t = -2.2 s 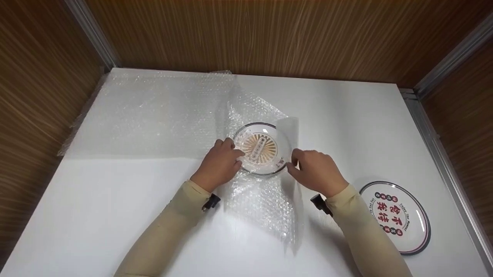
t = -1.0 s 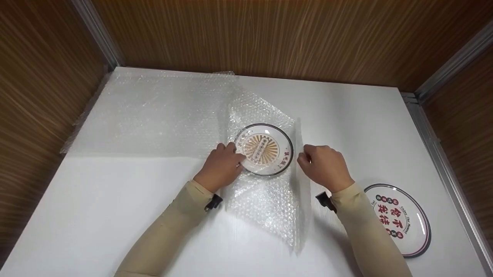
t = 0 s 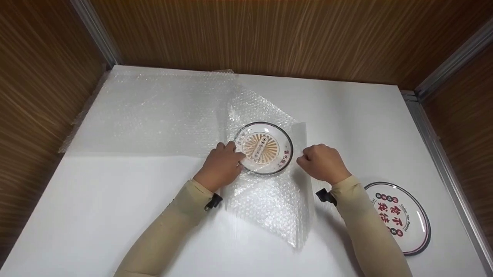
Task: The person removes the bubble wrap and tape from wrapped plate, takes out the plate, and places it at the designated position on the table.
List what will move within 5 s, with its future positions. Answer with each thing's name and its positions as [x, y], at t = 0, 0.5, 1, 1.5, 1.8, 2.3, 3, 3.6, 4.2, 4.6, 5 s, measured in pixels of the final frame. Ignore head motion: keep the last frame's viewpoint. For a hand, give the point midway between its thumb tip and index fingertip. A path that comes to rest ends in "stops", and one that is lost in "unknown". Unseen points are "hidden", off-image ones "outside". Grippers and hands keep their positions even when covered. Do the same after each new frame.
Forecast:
right hand: [313, 160] [317, 160] [329, 164] [332, 163] [337, 160] [342, 167] [282, 157] [278, 164] [279, 167] [278, 172] [277, 163]

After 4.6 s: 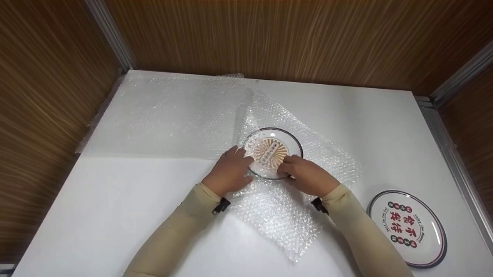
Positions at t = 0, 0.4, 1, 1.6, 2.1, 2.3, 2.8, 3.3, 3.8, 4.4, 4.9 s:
left hand: [256, 167] [257, 165] [269, 169] [269, 167] [273, 165] [269, 163] [261, 159] [249, 157] [244, 157] [236, 153] [233, 147]
right hand: [286, 178] [285, 169] [284, 163] [285, 164] [276, 168] [281, 161] [284, 172] [283, 176] [284, 175] [284, 174] [288, 169]

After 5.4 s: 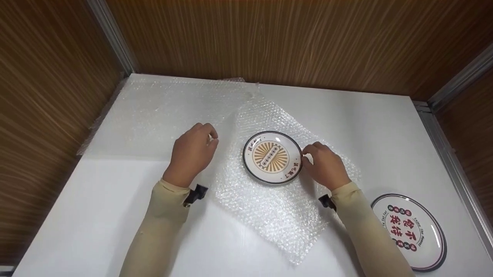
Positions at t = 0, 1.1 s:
left hand: [221, 137] [207, 132]
right hand: [307, 155] [332, 146]

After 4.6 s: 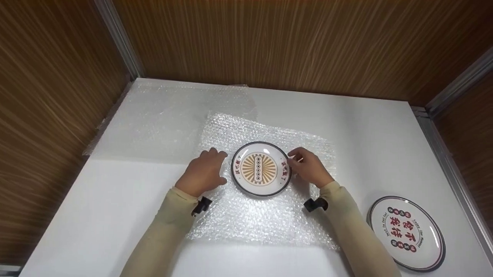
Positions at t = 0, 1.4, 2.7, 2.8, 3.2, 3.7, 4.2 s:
white plate with orange sunburst design: [260, 168] [261, 168] [260, 168] [260, 168] [260, 168] [260, 169] [281, 160]
left hand: [229, 168] [232, 173] [238, 173] stops
right hand: [293, 156] [289, 164] [289, 163] [289, 163] [289, 163] [290, 162] [311, 152]

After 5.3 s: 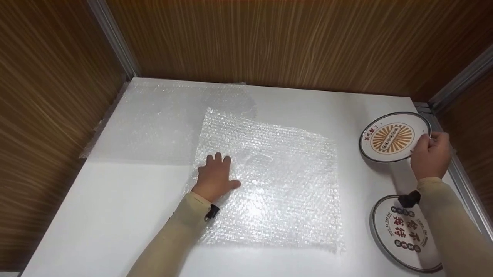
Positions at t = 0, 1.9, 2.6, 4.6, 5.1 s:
white plate with orange sunburst design: [394, 138] [372, 129] stops
white plate with large red Chinese characters: [408, 233] [408, 233] [410, 234] [397, 187] [395, 184]
right hand: [428, 132] [396, 158] [404, 195] [400, 159] unknown

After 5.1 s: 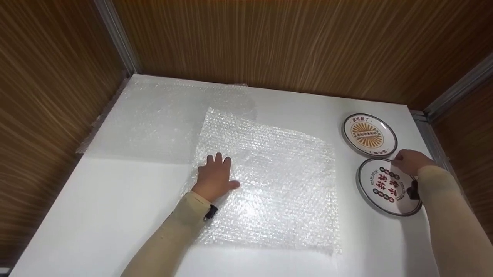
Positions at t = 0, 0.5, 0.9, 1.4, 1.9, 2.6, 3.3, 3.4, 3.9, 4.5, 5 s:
left hand: [238, 170] [238, 171] [237, 172] [236, 172] [237, 171] [237, 173] [236, 172] [236, 172] [219, 155] [193, 168] [201, 175]

